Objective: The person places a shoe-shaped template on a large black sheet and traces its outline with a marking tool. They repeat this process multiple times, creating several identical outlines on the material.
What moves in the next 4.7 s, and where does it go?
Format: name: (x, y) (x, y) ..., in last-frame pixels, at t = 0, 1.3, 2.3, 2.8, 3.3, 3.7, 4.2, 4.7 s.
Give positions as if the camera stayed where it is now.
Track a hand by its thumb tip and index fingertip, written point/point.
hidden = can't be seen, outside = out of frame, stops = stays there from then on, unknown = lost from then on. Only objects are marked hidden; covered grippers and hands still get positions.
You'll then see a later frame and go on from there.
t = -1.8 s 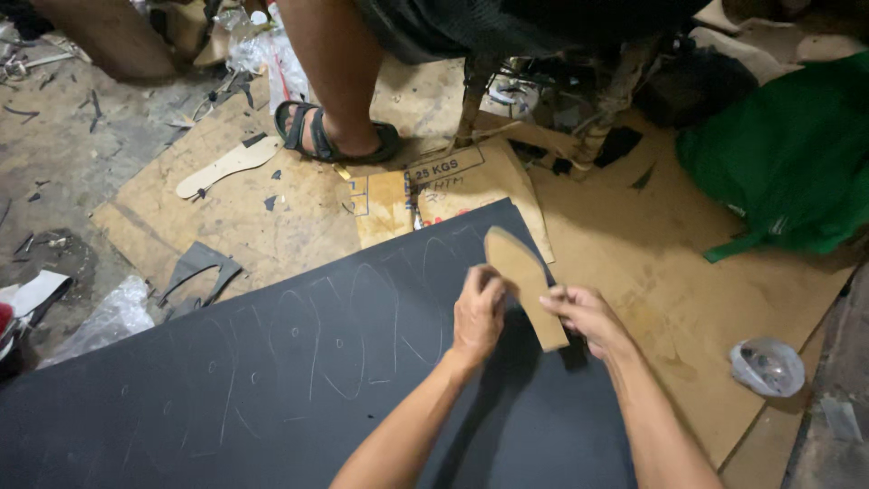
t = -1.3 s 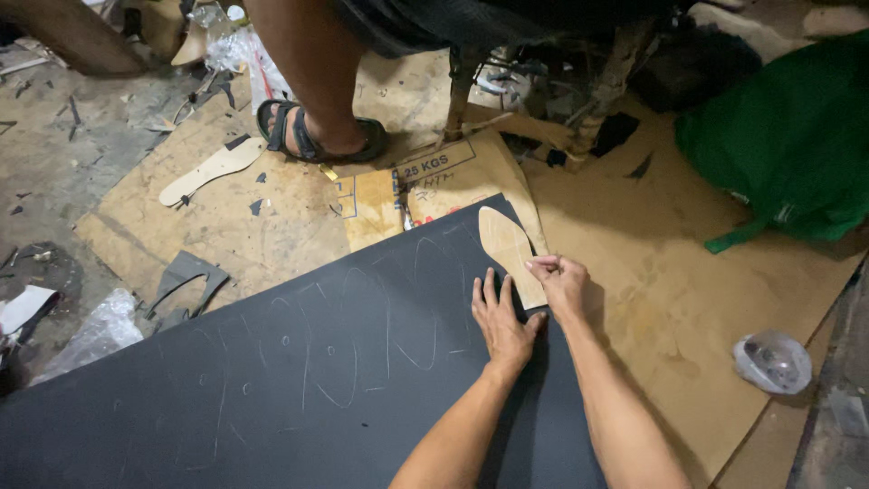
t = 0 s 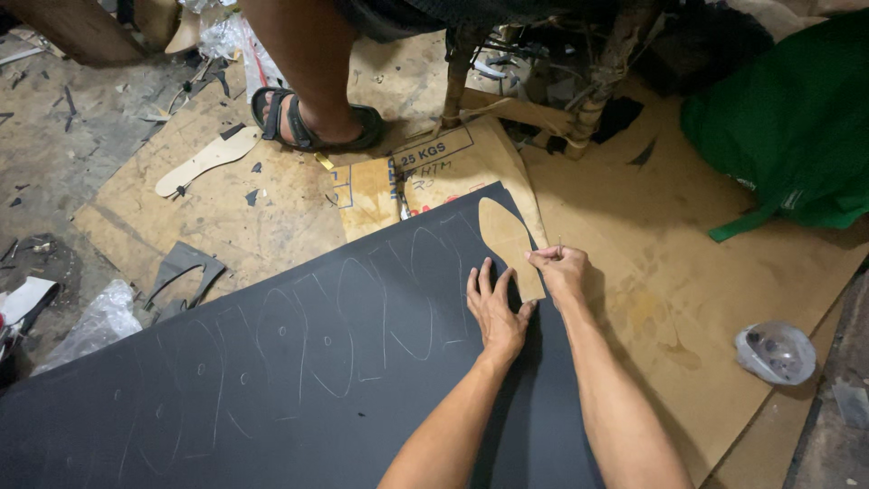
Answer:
thin silver marking pen: (547, 255) (548, 269) (555, 272) (554, 272) (551, 282) (549, 281) (550, 280) (557, 282)
left hand: (534, 307)/(510, 270) (525, 328)/(531, 285) (520, 326)/(532, 289) (518, 326)/(530, 289) (502, 326)/(482, 267) (505, 329)/(493, 271) (514, 323)/(513, 273) (535, 292)/(531, 276)
right hand: (526, 250)/(534, 253) (534, 269)/(544, 269) (539, 268)/(546, 270) (538, 269)/(545, 270) (519, 292)/(544, 273) (523, 289)/(544, 272) (523, 285)/(546, 272) (556, 293)/(551, 271)

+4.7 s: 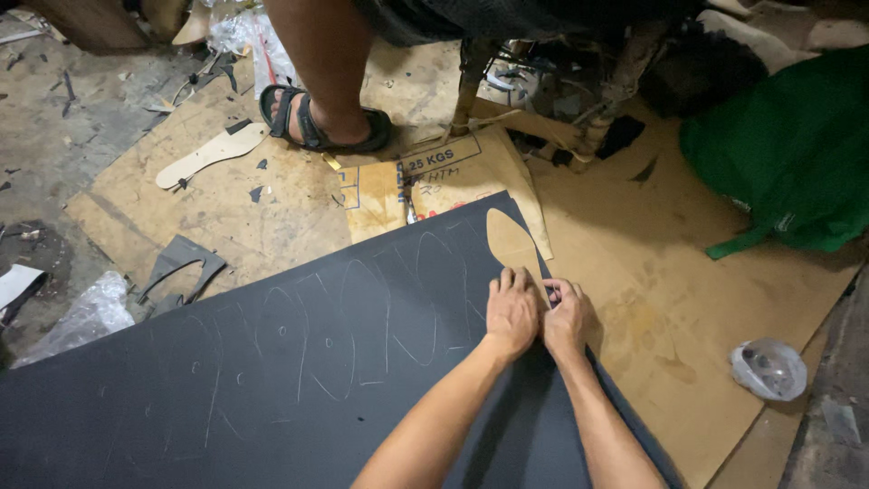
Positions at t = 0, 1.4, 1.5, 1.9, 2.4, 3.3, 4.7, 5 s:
thin silver marking pen: (554, 293) (529, 292) (529, 293) (513, 255) (496, 210) (562, 268) (558, 296) (549, 306)
left hand: (533, 302)/(529, 286) (580, 325)/(567, 303) (580, 328)/(570, 303) (560, 306)/(561, 274) (537, 297)/(519, 254) (529, 294)/(517, 254) (522, 293)/(502, 277) (517, 299)/(512, 302)
right hand: (553, 304)/(549, 282) (525, 295)/(529, 299) (525, 295)/(531, 299) (509, 254)/(516, 260) (491, 198)/(493, 204) (564, 258)/(560, 264) (539, 297)/(548, 296) (523, 311)/(531, 312)

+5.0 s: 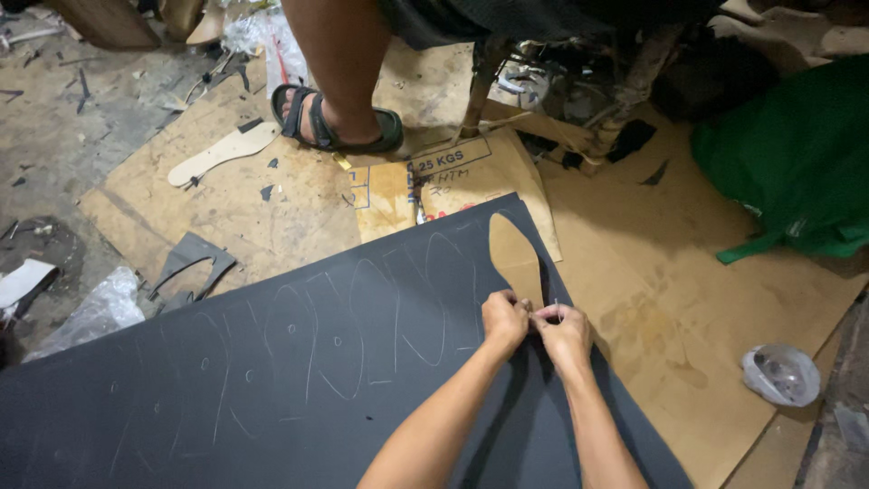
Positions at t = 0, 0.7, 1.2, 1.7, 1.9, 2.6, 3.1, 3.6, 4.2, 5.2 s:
tan shoe-shaped template: (516, 264) (507, 289) (444, 316) (343, 355) (289, 373) (186, 427) (191, 431) (214, 433) (222, 462) (290, 470)
thin silver marking pen: (557, 308) (536, 312) (474, 329) (368, 348) (319, 361) (216, 418) (297, 429) hidden hidden hidden
large black sheet with traced outlines: (338, 376) (338, 376) (338, 376) (338, 376) (338, 376) (338, 376) (338, 376) (386, 371) (396, 364) (440, 335)
left hand: (524, 301)/(519, 304) (502, 313)/(496, 317) (445, 344)/(442, 348) (355, 381)/(353, 387) (306, 399)/(307, 406) (200, 445)/(214, 441) (193, 455)/(207, 458) (214, 456)/(226, 458) (223, 480)/(234, 486) outside
right hand: (530, 313)/(538, 314) (519, 314)/(518, 321) (458, 334)/(462, 345) (357, 365)/(369, 375) (307, 384)/(324, 393) (197, 443)/(213, 451) (280, 458)/(300, 454) outside outside (451, 458)/(453, 442)

